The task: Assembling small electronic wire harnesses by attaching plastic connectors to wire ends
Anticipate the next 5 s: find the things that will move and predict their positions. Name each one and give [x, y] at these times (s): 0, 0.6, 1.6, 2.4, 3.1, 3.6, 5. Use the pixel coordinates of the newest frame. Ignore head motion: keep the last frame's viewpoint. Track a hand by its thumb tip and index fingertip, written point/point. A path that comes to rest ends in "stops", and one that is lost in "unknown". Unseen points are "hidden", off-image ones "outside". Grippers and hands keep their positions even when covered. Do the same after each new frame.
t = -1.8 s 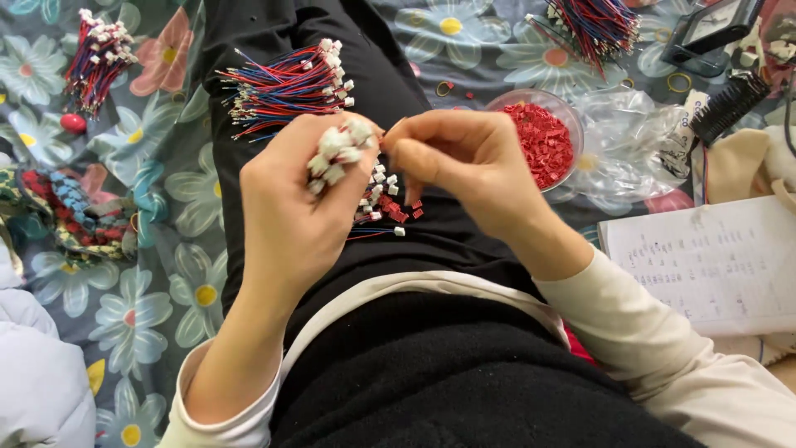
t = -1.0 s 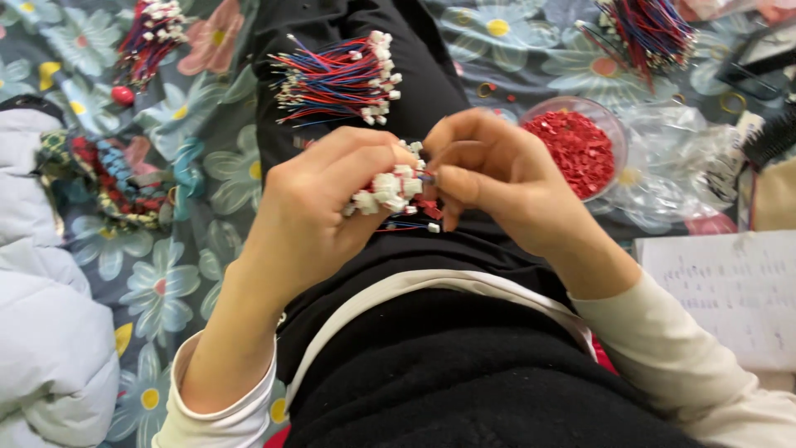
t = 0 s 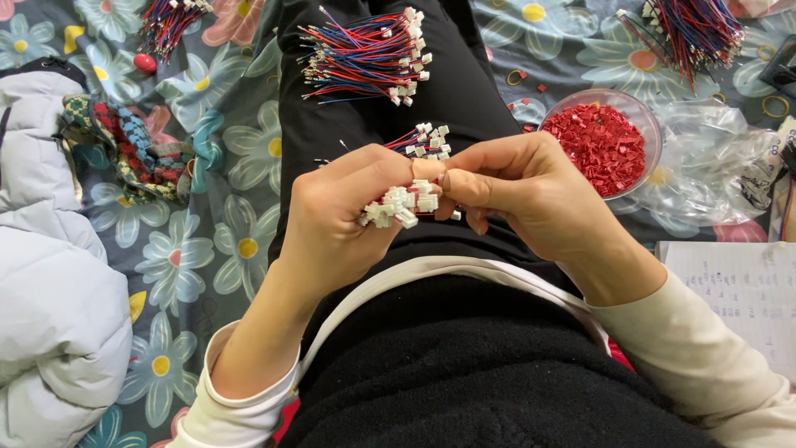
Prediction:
bundle of wires with white connectors: [400, 204] [393, 188] [405, 139] [479, 133] [446, 173] [438, 194] [410, 171]
red and blue wire with white connector: [437, 214] [437, 214] [444, 238] [458, 209] [496, 180] [480, 184] hidden
left hand: [409, 188]/[437, 172] [421, 202]/[430, 151] [443, 168]/[430, 138] [497, 153]/[469, 160] [478, 185]/[474, 177] [473, 197]/[481, 180] [400, 189]/[433, 167]
right hand: [448, 181]/[427, 184] [436, 193]/[436, 199] [498, 244]/[502, 248] [511, 181]/[505, 172] [507, 167]/[504, 170] [497, 183]/[479, 191] [414, 104]/[417, 113]

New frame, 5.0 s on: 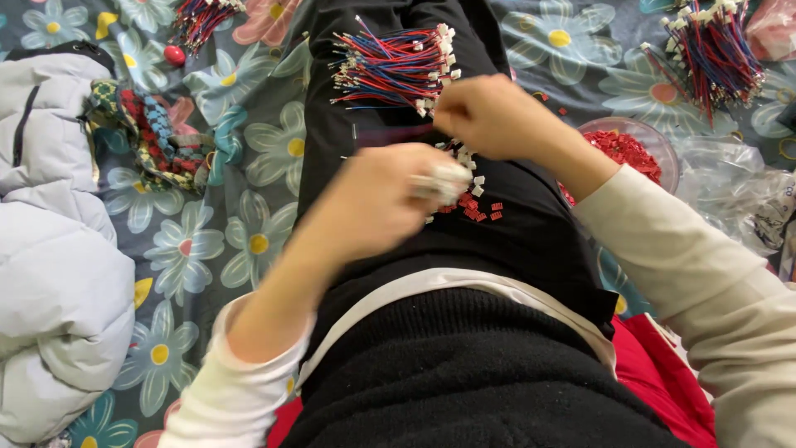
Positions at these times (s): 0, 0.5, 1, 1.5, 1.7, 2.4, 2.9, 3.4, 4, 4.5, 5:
bundle of wires with white connectors: [440, 183] [515, 197] [468, 149] [449, 165] [451, 172] [456, 200] [448, 200] [349, 141] [511, 222] [479, 157] [466, 170]
red and blue wire with white connector: [398, 129] [458, 96] [505, 134] [498, 159] [492, 159] [483, 175] [476, 182] hidden hidden hidden hidden
red and blue wire with white connector: hidden hidden hidden hidden hidden hidden hidden hidden [445, 141] [506, 151] [502, 146]
left hand: [428, 200]/[463, 181] [507, 210]/[495, 194] [501, 142]/[496, 136] [486, 166]/[490, 148] [472, 176]/[486, 149] [445, 200]/[477, 160] [451, 188]/[470, 181] [375, 150]/[371, 176] [490, 218]/[493, 211] [483, 162]/[501, 133] [491, 150]/[513, 149]
right hand: [444, 118]/[445, 127] [493, 84]/[486, 91] [512, 142]/[494, 147] [511, 153]/[508, 135] [503, 158]/[490, 157] [487, 174]/[484, 189] [484, 170]/[487, 192] [444, 169]/[430, 144] [473, 133]/[470, 132] [510, 160]/[493, 153] [510, 148]/[498, 161]

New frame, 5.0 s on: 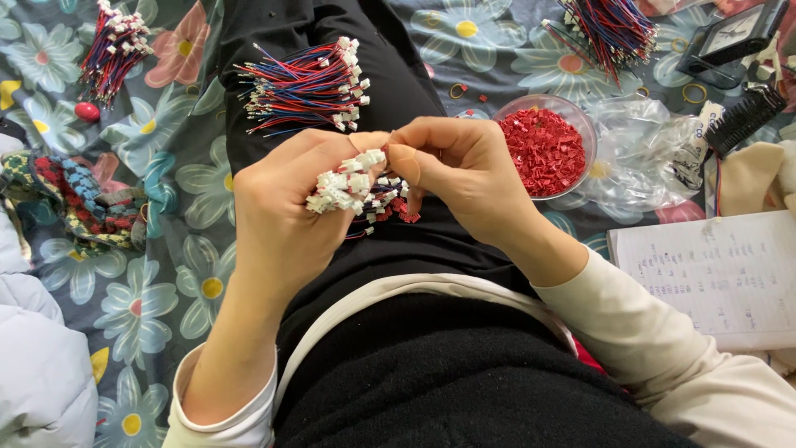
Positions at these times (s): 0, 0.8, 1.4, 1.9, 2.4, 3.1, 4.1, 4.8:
bundle of wires with white connectors: [343, 185] [342, 208] [300, 187] [391, 223] [427, 218] [349, 189] [342, 193] [348, 209]
red and blue wire with white connector: [379, 154] [377, 178] [342, 165] hidden hidden hidden hidden hidden
red and blue wire with white connector: hidden hidden hidden [303, 165] [383, 139] [383, 197] [377, 169] [384, 182]
left hand: [364, 161]/[383, 156] [350, 193]/[369, 166] [327, 182]/[336, 156] [394, 238]/[386, 222] [410, 227]/[408, 218] [357, 167]/[376, 152] [376, 185]/[376, 170] [366, 198]/[381, 179]
right hand: [390, 153]/[386, 167] [384, 171]/[372, 184] [349, 168]/[361, 195] [354, 158]/[350, 160] [387, 107]/[397, 124] [388, 157]/[377, 176] [386, 167]/[370, 164] [389, 177]/[383, 198]

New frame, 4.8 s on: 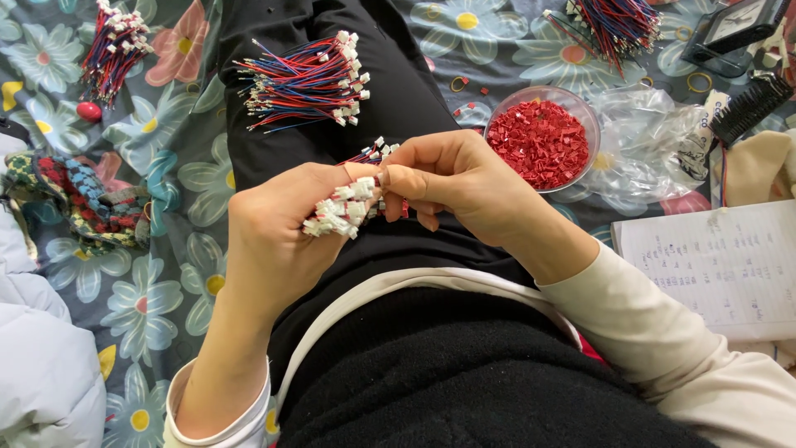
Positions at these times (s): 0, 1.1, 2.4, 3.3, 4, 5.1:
bundle of wires with white connectors: [343, 208] [313, 198] [413, 211] [342, 185] [347, 204] [345, 222]
red and blue wire with white connector: hidden hidden [315, 148] [382, 163] [380, 171] [375, 192]
left hand: [361, 196]/[376, 177] [349, 199]/[349, 157] [399, 221]/[394, 208] [375, 175]/[387, 154] [378, 193]/[373, 162] [356, 208]/[372, 173]
right hand: [385, 174]/[379, 195] [374, 154]/[373, 165] [372, 125]/[367, 133] [394, 175]/[388, 178] [389, 169]/[382, 184] [385, 189]/[387, 203]

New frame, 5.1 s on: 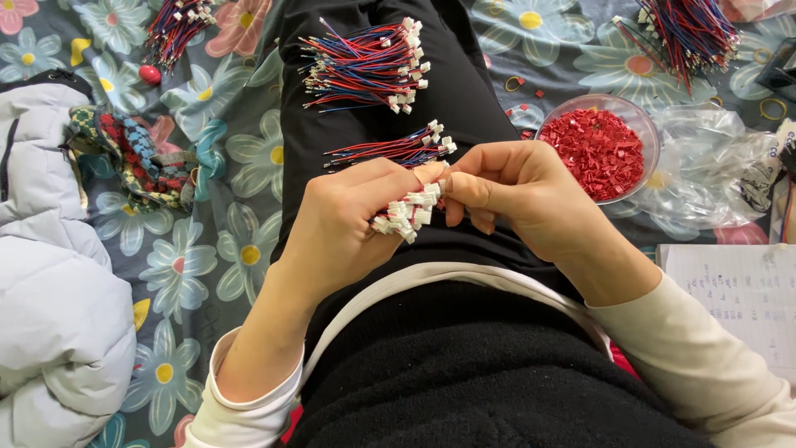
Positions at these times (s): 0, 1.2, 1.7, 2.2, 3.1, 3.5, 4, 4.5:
bundle of wires with white connectors: [407, 212] [393, 198] [446, 200] [458, 198] [446, 172] [472, 186] [442, 167] [418, 181]
red and blue wire with white connector: hidden hidden [407, 115] [478, 51] [475, 93] [497, 105] [479, 146] [458, 161]
red and blue wire with white connector: hidden hidden hidden [440, 89] [469, 119] stops
red and blue wire with white connector: hidden hidden hidden [420, 109] [441, 103] stops
left hand: [419, 199]/[442, 166] [407, 202]/[415, 175] [427, 208]/[429, 202] [436, 208]/[439, 195] [447, 193]/[436, 191] [458, 198]/[453, 186] [461, 161]/[470, 159] [450, 172]/[451, 153]
right hand: [448, 184]/[446, 198] [429, 150]/[439, 160] [444, 103]/[441, 105] [532, 38]/[527, 41] [541, 82]/[533, 85] [548, 92]/[542, 89] [488, 153]/[481, 165] [479, 161]/[451, 161]

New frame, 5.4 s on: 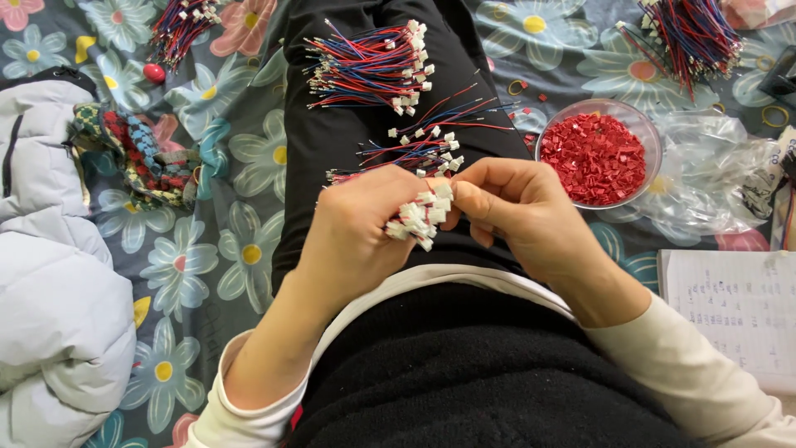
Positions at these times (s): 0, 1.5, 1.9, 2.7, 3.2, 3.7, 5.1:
bundle of wires with white connectors: [420, 214] [358, 156] [381, 232] [465, 187] [428, 150] [430, 160] [433, 209]
red and blue wire with white connector: [468, 123] [408, 129] [433, 197] [469, 233] [462, 205] [463, 199] [458, 192]
red and blue wire with white connector: [435, 109] [373, 95] [403, 230] [403, 230] [403, 230] [403, 230] hidden
left hand: [423, 207]/[449, 195] [412, 162]/[402, 166] [366, 244]/[363, 242] [450, 192]/[443, 185] [448, 182]/[438, 174] [453, 190]/[442, 182] [437, 215]/[452, 187]
right hand: [453, 191]/[450, 207] [418, 214]/[399, 201] [432, 221]/[424, 212] [496, 239]/[489, 223] [476, 192]/[471, 186] [471, 188]/[462, 185] [473, 186]/[462, 172]

